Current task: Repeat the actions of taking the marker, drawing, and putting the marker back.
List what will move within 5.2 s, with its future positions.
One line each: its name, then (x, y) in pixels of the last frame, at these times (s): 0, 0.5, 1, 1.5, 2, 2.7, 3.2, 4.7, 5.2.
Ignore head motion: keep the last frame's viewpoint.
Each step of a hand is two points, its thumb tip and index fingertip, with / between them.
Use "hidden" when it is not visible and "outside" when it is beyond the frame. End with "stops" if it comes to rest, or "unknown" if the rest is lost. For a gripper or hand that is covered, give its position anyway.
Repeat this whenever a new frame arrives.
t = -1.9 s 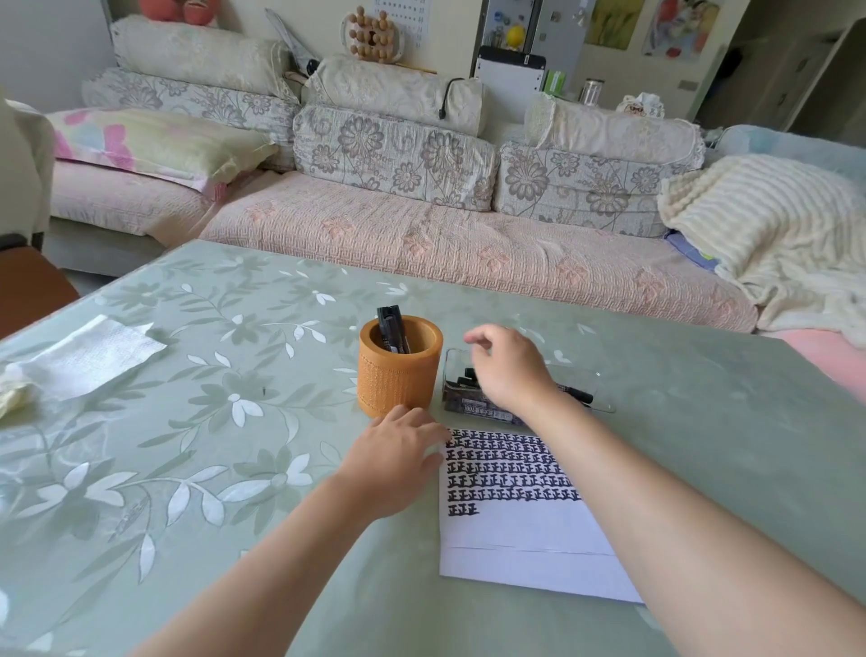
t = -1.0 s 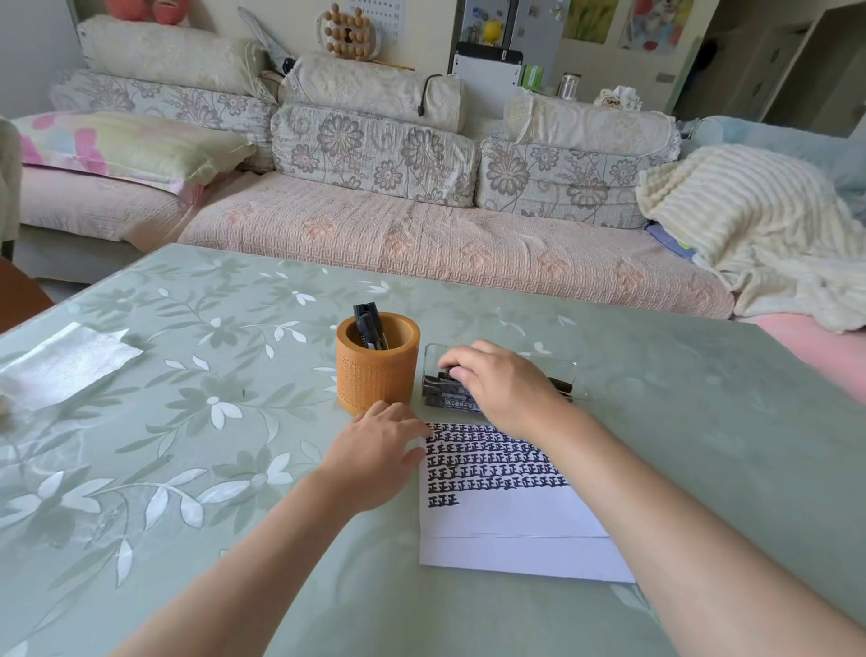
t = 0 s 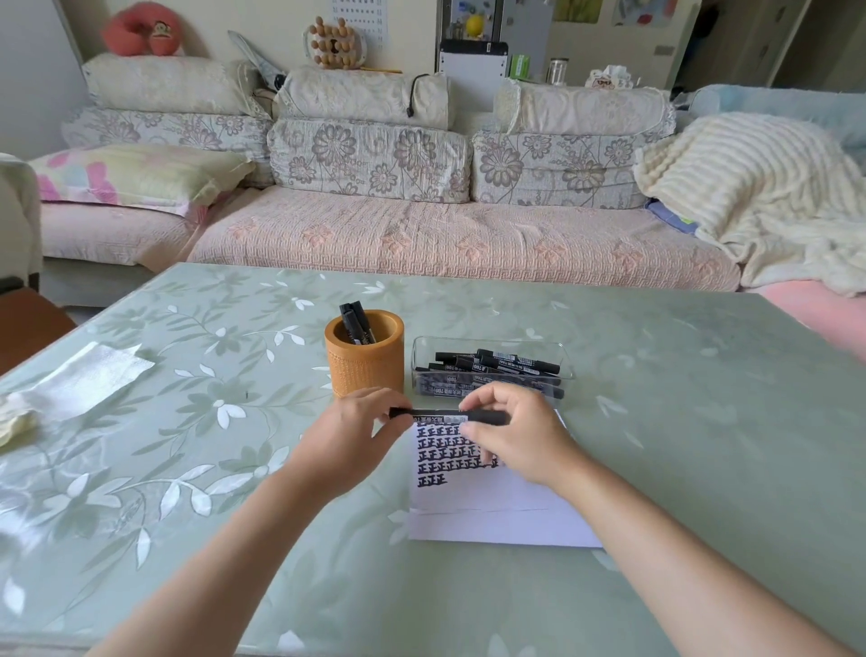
black marker: (451, 416) (465, 396) (447, 439) (447, 431) (446, 434) (464, 424) (491, 440) (498, 474) (498, 474)
black marker cap: hidden hidden (430, 438) (429, 428) (427, 433) (383, 440) stops
left hand: (409, 415)/(412, 415) (424, 411)/(423, 405) (436, 442)/(439, 435) (432, 427)/(430, 429) (419, 430)/(416, 441) (387, 439)/(397, 431) (399, 445)/(401, 434) (432, 516)/(438, 506) (432, 516)/(438, 505)
right hand: (465, 426)/(465, 414) (468, 403)/(452, 404) (454, 440)/(465, 453) (451, 431)/(445, 428) (446, 441)/(446, 433) (478, 427)/(461, 397) (487, 450)/(458, 417) (463, 479)/(480, 479) (460, 481)/(477, 480)

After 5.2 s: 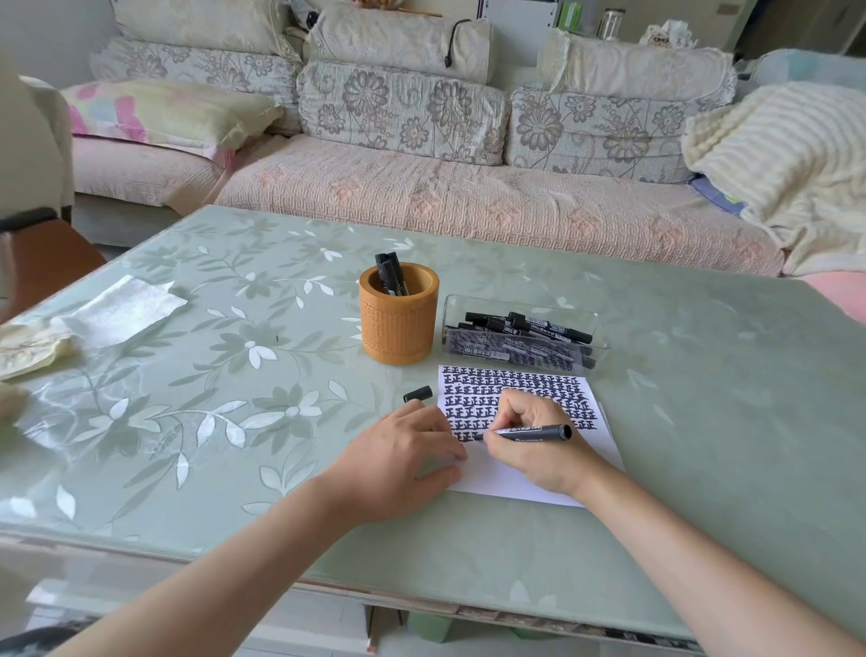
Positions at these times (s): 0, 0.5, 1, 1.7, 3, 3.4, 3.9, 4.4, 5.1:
black marker: (528, 433) (547, 415) (513, 405) (489, 384) (448, 342) (442, 231) (408, 268) hidden hidden
black marker cap: (417, 394) (417, 394) (417, 394) (430, 382) (426, 333) (454, 194) (407, 252) hidden hidden
left hand: (461, 467)/(466, 458) (461, 467)/(465, 457) (420, 397)/(419, 373) (428, 385)/(433, 383) (407, 305)/(414, 293) (391, 272)/(384, 232) (390, 273)/(396, 234) (402, 264)/(413, 232) (397, 260)/(396, 234)
right hand: (488, 437)/(506, 437) (501, 417)/(513, 417) (522, 380)/(486, 363) (496, 386)/(485, 377) (456, 343)/(444, 336) (446, 225)/(445, 226) (406, 278)/(404, 279) (514, 302)/(501, 299) (488, 318)/(490, 315)

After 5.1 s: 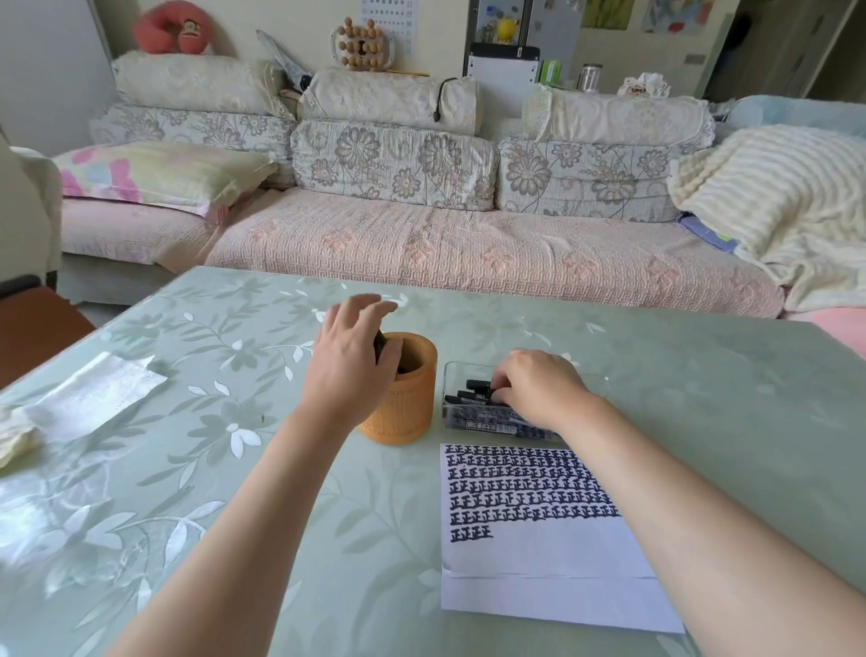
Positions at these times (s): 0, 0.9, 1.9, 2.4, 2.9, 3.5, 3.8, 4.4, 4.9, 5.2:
black marker: (487, 390) (503, 435) (515, 515) (501, 500) (530, 480) (541, 497) (568, 497) (557, 525) (553, 531) (556, 534)
black marker cap: hidden (459, 461) (501, 522) (480, 502) (451, 476) (428, 477) (423, 472) stops
left hand: (391, 336)/(390, 307) (468, 458)/(476, 438) (507, 520)/(477, 526) (489, 500)/(480, 501) (447, 470)/(447, 481) (433, 477)/(429, 457) (470, 545)/(477, 527) (483, 586)/(492, 580) stops
right hand: (492, 389)/(493, 384) (554, 421)/(540, 408) (521, 516)/(531, 519) (506, 505)/(520, 519) (533, 485)/(528, 467) (555, 477)/(510, 455) (522, 491)/(529, 488) (514, 523)/(538, 529) (515, 532)/(540, 534) (516, 537)/(540, 538)

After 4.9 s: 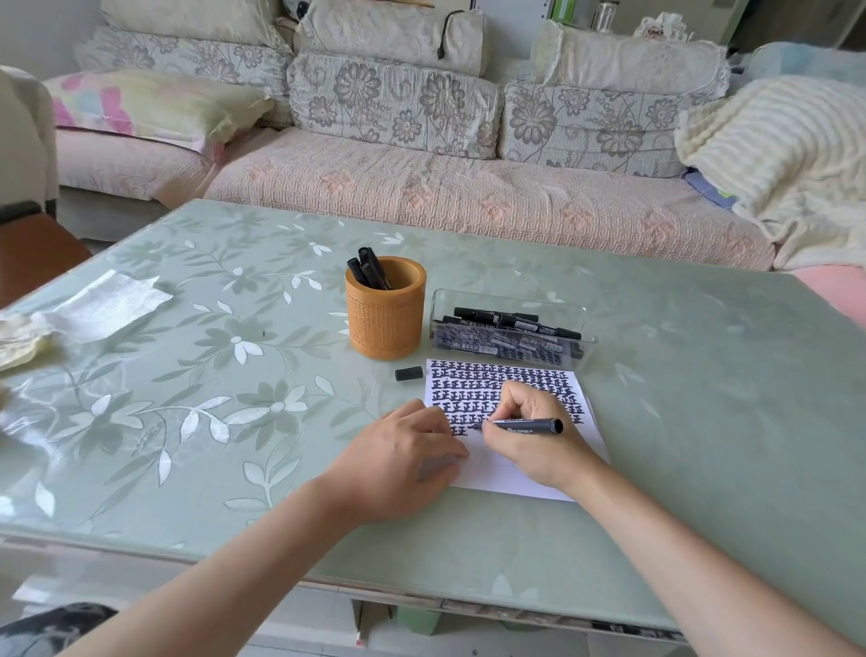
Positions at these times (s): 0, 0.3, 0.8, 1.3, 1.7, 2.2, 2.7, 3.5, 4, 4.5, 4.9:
black marker: (520, 425) (523, 428) (524, 429) (537, 412) (523, 384) (508, 377) (498, 383) (465, 388) (454, 334) (404, 237) (391, 272)
black marker cap: (409, 373) (409, 373) (409, 373) (409, 373) (411, 367) (422, 360) (442, 374) (442, 383) (431, 317) (410, 196) (386, 259)
left hand: (458, 461)/(468, 458) (458, 460)/(468, 458) (458, 461)/(469, 456) (456, 460)/(467, 454) (401, 374)/(408, 356) (420, 364)/(422, 356) (438, 375)/(443, 372) (436, 375)/(443, 378) (387, 307)/(393, 301) (360, 293)/(360, 256) (361, 292)/(365, 258)
right hand: (487, 426)/(509, 428) (488, 431)/(508, 431) (485, 433)/(506, 434) (491, 413)/(507, 411) (522, 396)/(490, 358) (508, 387)/(507, 369) (506, 389)/(492, 375) (465, 393)/(459, 395) (459, 339)/(444, 331) (403, 231)/(408, 198) (389, 273)/(390, 268)

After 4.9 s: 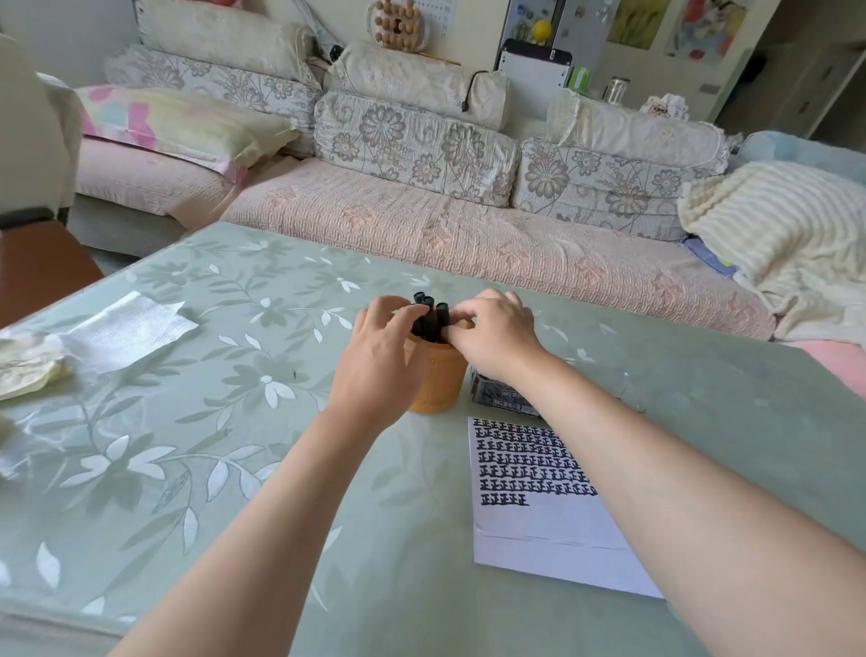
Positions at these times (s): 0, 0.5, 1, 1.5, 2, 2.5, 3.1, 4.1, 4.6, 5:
black marker: hidden (527, 372) (530, 374) (518, 376) (520, 415) (513, 445) (508, 447) (515, 459) (552, 447) (582, 468)
black marker cap: hidden hidden hidden hidden (487, 417) (495, 440) (491, 446) (490, 458) (453, 451) (458, 452)
left hand: (417, 343)/(423, 309) (460, 386)/(472, 384) (473, 434)/(479, 425) (480, 429)/(488, 392) (484, 422)/(490, 406) (503, 446)/(501, 434) (493, 447)/(491, 446) (478, 452)/(475, 476) (459, 448)/(459, 442) (499, 464)/(497, 455)
right hand: (442, 325)/(441, 318) (546, 366)/(531, 364) (545, 378)/(541, 370) (514, 383)/(510, 369) (548, 422)/(550, 410) (527, 442)/(511, 432) (515, 454)/(519, 453) (524, 462)/(513, 453) (571, 459)/(543, 421) (601, 474)/(556, 447)

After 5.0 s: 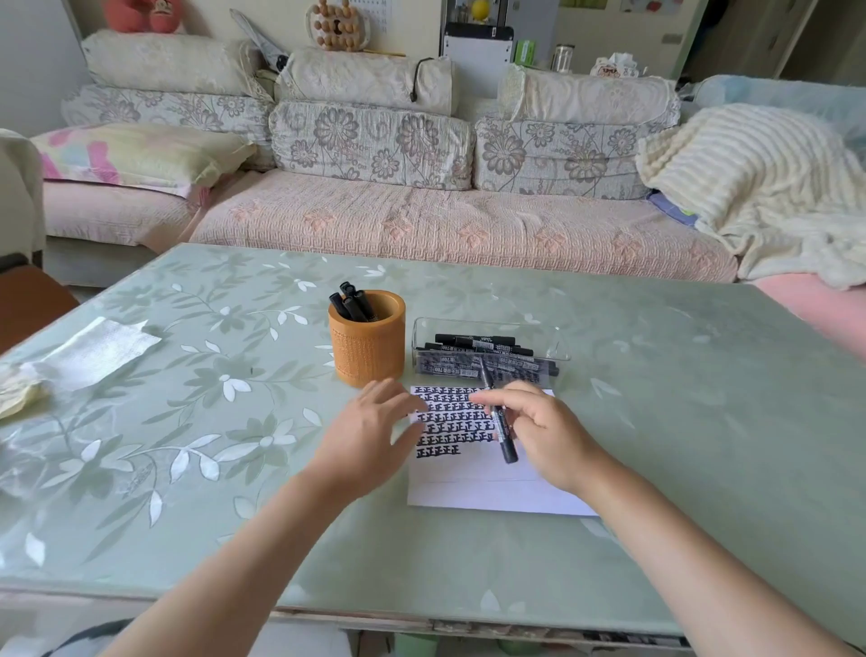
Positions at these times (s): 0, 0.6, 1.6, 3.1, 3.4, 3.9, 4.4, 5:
black marker: (498, 413) (519, 427) (509, 447) (488, 416) (475, 398) (469, 408) (454, 416) (434, 400)
black marker cap: (390, 415) (393, 414) (393, 414) (393, 414) (393, 411) (414, 411) (423, 416) (413, 396)
left hand: (421, 420)/(424, 413) (456, 480)/(460, 477) (457, 480)/(461, 476) (394, 416)/(395, 402) (390, 415)/(391, 408) (412, 418)/(415, 410) (421, 416)/(424, 414) (413, 400)/(417, 395)
right hand: (518, 417)/(469, 398) (479, 431)/(491, 434) (477, 447)/(495, 448) (495, 406)/(463, 386) (479, 411)/(477, 398) (473, 412)/(464, 402) (453, 425)/(450, 409) (447, 397)/(430, 393)

